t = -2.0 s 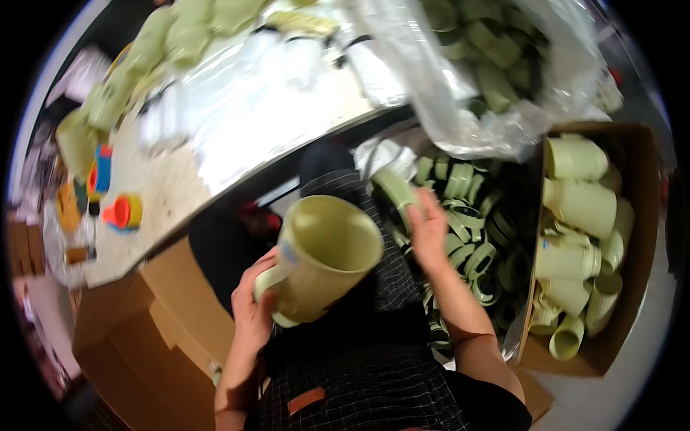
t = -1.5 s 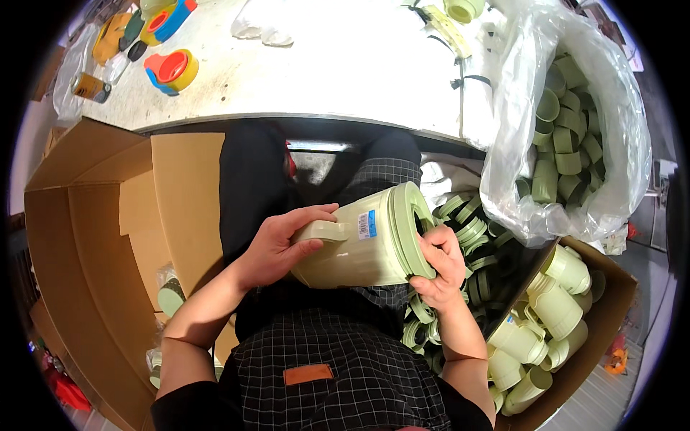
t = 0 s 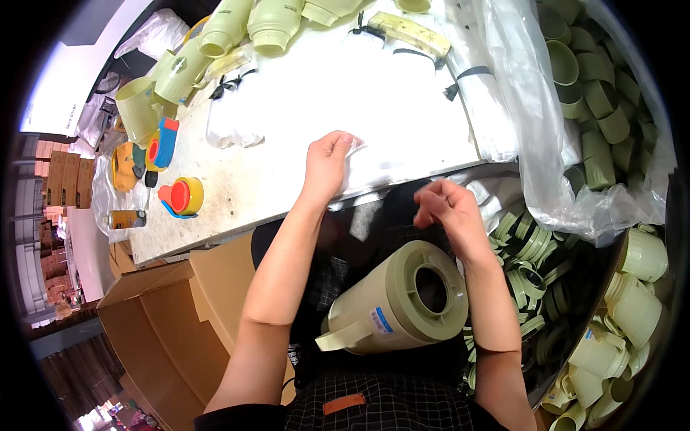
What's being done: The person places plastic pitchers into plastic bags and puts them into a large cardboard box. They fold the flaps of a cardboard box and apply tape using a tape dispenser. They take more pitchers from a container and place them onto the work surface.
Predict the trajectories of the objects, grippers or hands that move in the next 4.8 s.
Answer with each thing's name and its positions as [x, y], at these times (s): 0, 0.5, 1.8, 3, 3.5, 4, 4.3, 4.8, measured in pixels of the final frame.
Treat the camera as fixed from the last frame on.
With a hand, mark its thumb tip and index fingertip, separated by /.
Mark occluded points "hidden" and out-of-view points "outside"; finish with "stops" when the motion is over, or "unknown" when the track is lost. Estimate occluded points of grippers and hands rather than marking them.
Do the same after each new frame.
light green plastic pitcher: [383, 306] [383, 306] [212, 350] hidden [227, 355] stops
light green plastic pitcher: [275, 22] [275, 22] hidden [314, 271] [344, 254] [328, 283] [316, 299] [395, 310]
green ring-shaped pitcher base: [429, 291] [429, 291] [216, 313] hidden hidden hidden hidden hidden
green cup-shaped pitcher cap: hidden hidden hidden hidden [570, 76] [407, 278] [375, 294] hidden
clear plastic bag: [361, 167] [402, 201] [221, 343] hidden hidden hidden hidden hidden
left hand: [351, 141]/[359, 146] [379, 203]/[388, 202] [199, 364]/[204, 355] [237, 286]/[246, 264] [260, 272]/[270, 255] [266, 283]/[282, 265] [185, 287]/[206, 247] [368, 344]/[353, 292]
right hand: [421, 197]/[420, 201] [430, 191]/[429, 177] [289, 419]/[253, 397] [414, 224]/[398, 220] [548, 102]/[556, 87] [461, 315]/[468, 252] [414, 316]/[420, 288] [511, 294]/[514, 289]

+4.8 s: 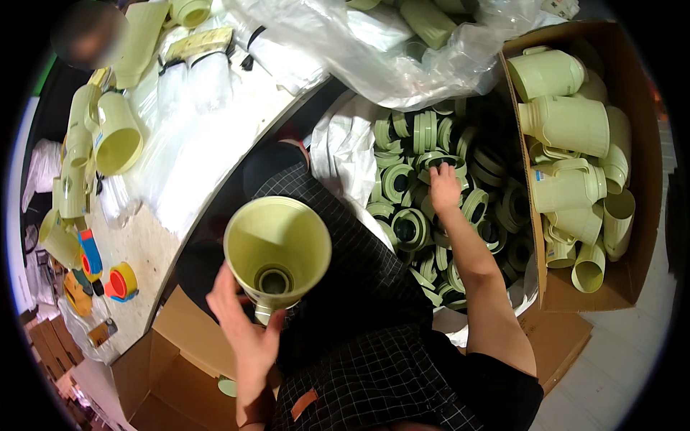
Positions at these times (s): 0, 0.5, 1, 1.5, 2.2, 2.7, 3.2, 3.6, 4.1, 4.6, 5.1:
light green plastic pitcher: [276, 256] [255, 269] [294, 259] [297, 275] [286, 278] [278, 273] [267, 262] [267, 262] [210, 334] [200, 346] [197, 357]
green ring-shaped pitcher base: [440, 167] [403, 169] [338, 203] [271, 263] [264, 248] [270, 228] [251, 217] [251, 217] [145, 330] hidden hidden
green cup-shaped pitcher cap: hidden hidden hidden hidden hidden [263, 327] [266, 328] [270, 329] [275, 373] [200, 348] [196, 359]
clear plastic bag: hidden hidden hidden hidden hidden [220, 180] [218, 174] [257, 177] [189, 342] hidden hidden
left hand: [280, 300]/[233, 262] [230, 314]/[217, 296] [252, 306]/[237, 280] [260, 309]/[251, 284] [271, 318]/[237, 288] [206, 166]/[208, 169] [169, 197]/[186, 185] [213, 217]/[209, 208] [227, 389]/[209, 397] [182, 354]/[186, 351] [158, 367]/[154, 369]
right hand: [435, 182]/[435, 176] [425, 167]/[427, 154] [337, 237]/[335, 207] [312, 310]/[281, 258] [270, 269]/[264, 230] [278, 234]/[270, 208] [252, 154]/[251, 147] [319, 133]/[315, 131] [298, 354]/[255, 341] [296, 317]/[279, 300] [596, 121]/[608, 128]

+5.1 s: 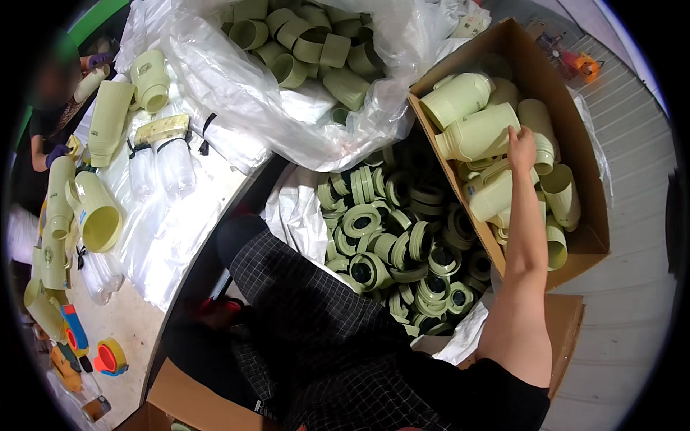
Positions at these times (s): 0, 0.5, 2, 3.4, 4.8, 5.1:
light green plastic pitcher: [478, 134] [308, 315] [261, 320] [256, 308] [263, 331] [266, 329]
green ring-shaped pitcher base: hidden hidden hidden [335, 217] [252, 290] [255, 295]
green cup-shaped pitcher cap: hidden hidden [294, 265] hidden [257, 386] [253, 383]
left hand: [149, 430]/outside [268, 322]/[242, 293] [217, 361]/[224, 348] [278, 351]/[222, 325] [300, 359]/[262, 335] [268, 357]/[231, 339]
right hand: [508, 126]/[522, 127] [300, 258]/[303, 242] [306, 274]/[308, 240] [356, 230]/[350, 217] [254, 303]/[248, 273] [262, 307]/[250, 279]

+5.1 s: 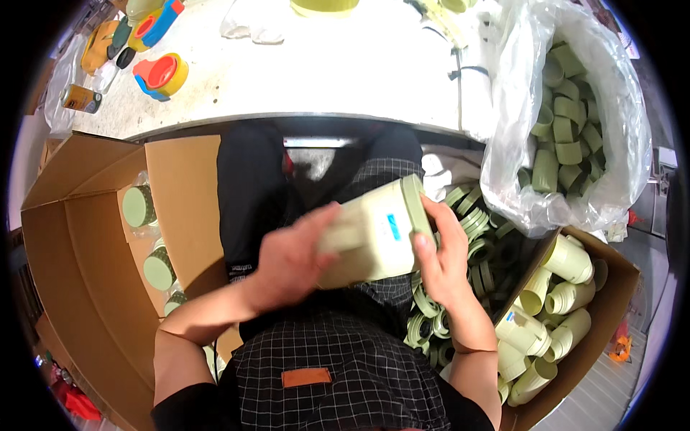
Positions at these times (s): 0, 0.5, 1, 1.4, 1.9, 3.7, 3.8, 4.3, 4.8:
light green plastic pitcher: [364, 235] [370, 248] [364, 232] [359, 218] [359, 218] [178, 340] [163, 332] stops
light green plastic pitcher: hidden hidden hidden hidden outside outside outside [397, 159] [350, 210]
green ring-shaped pitcher base: [418, 213] [426, 241] [427, 215] [415, 197] [415, 197] hidden hidden hidden hidden
green cup-shaped pitcher cap: [291, 249] [310, 231] [334, 208] hidden hidden [175, 346] [161, 336] stops
clear plastic bag: hidden hidden [352, 115] [362, 120] [395, 134] [190, 326] [178, 316] hidden hidden
left hand: [335, 253]/[336, 207] [359, 277]/[359, 242] [366, 81]/[362, 87] [365, 71]/[370, 78] [414, 128]/[414, 128] [198, 351]/[198, 348] [183, 353]/[173, 359] [288, 187]/[259, 132] [287, 196]/[298, 188]
right hand: [416, 229]/[420, 197] [434, 179]/[387, 190] [404, 165]/[392, 159] [411, 138]/[415, 141] [401, 138]/[409, 134] [355, 96]/[383, 66] [411, 33]/[460, 39] [473, 200]/[430, 186] [534, 144]/[538, 141]

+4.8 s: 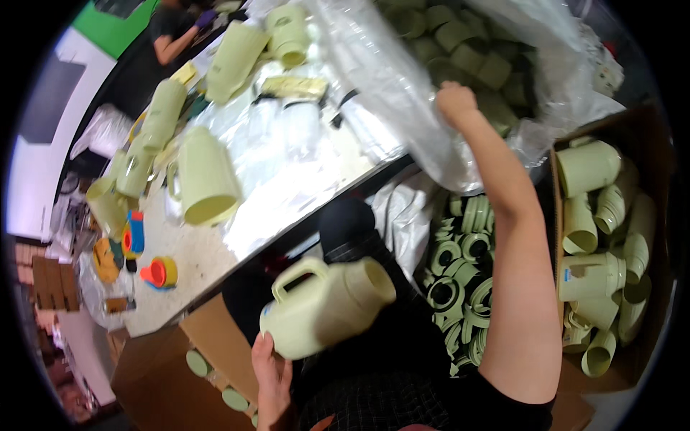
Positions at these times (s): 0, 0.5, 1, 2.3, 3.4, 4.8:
light green plastic pitcher: [323, 308] [302, 294] [255, 321] [327, 331] [321, 319] [327, 313]
green ring-shaped pitcher base: hidden hidden hidden [344, 305] [364, 291] [366, 271]
green cup-shaped pitcher cap: [445, 75] [362, 259] [337, 350] hidden [288, 349] [296, 361]
left hand: [266, 332]/[274, 319] [251, 322]/[261, 309] [172, 310]/[191, 300] [321, 347]/[300, 318] [300, 253]/[295, 245] [292, 272]/[282, 256]
right hand: [445, 99]/[446, 92] [380, 234]/[361, 224] [360, 351]/[360, 316] [356, 335]/[340, 297] [352, 283]/[331, 244] [397, 225]/[395, 226]

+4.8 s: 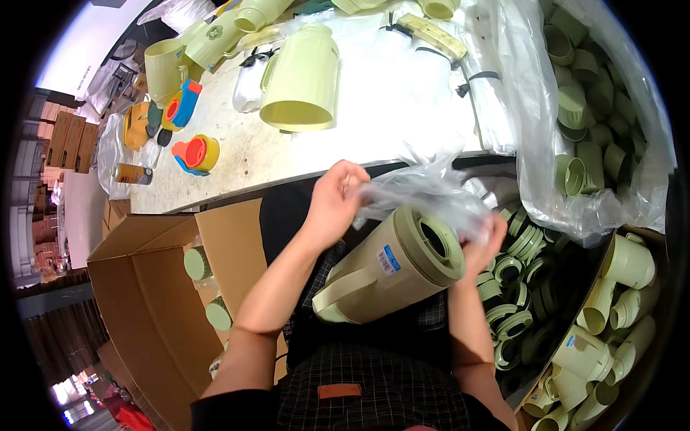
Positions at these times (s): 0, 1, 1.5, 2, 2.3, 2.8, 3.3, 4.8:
light green plastic pitcher: [383, 269] [233, 338] hidden hidden hidden hidden hidden hidden
light green plastic pitcher: [301, 79] [301, 79] [300, 141] [348, 262] [340, 216] [316, 233] [395, 261] [381, 295]
green ring-shaped pitcher base: hidden hidden hidden hidden hidden hidden [479, 263] [443, 273]
green cup-shaped pitcher cap: [325, 306] [224, 341] hidden hidden hidden hidden hidden hidden
green cup-shaped pitcher cap: [569, 175] [569, 175] [569, 175] [575, 180] [462, 223] [398, 286] hidden [314, 322]
clear plastic bag: [426, 194] [239, 336] hidden hidden hidden hidden hidden hidden
left hand: [366, 209]/[365, 188] [245, 349]/[257, 347] [253, 316]/[223, 299] [300, 239]/[296, 238] [261, 215]/[274, 217] [239, 232]/[248, 220] [356, 296]/[345, 242] [393, 279]/[379, 254]
right hand: [481, 216]/[478, 216] [296, 287]/[274, 264] [335, 119]/[318, 98] [556, 169]/[572, 167] [505, 213]/[479, 193] [412, 275]/[411, 254] [472, 253]/[488, 266] [437, 217]/[412, 234]

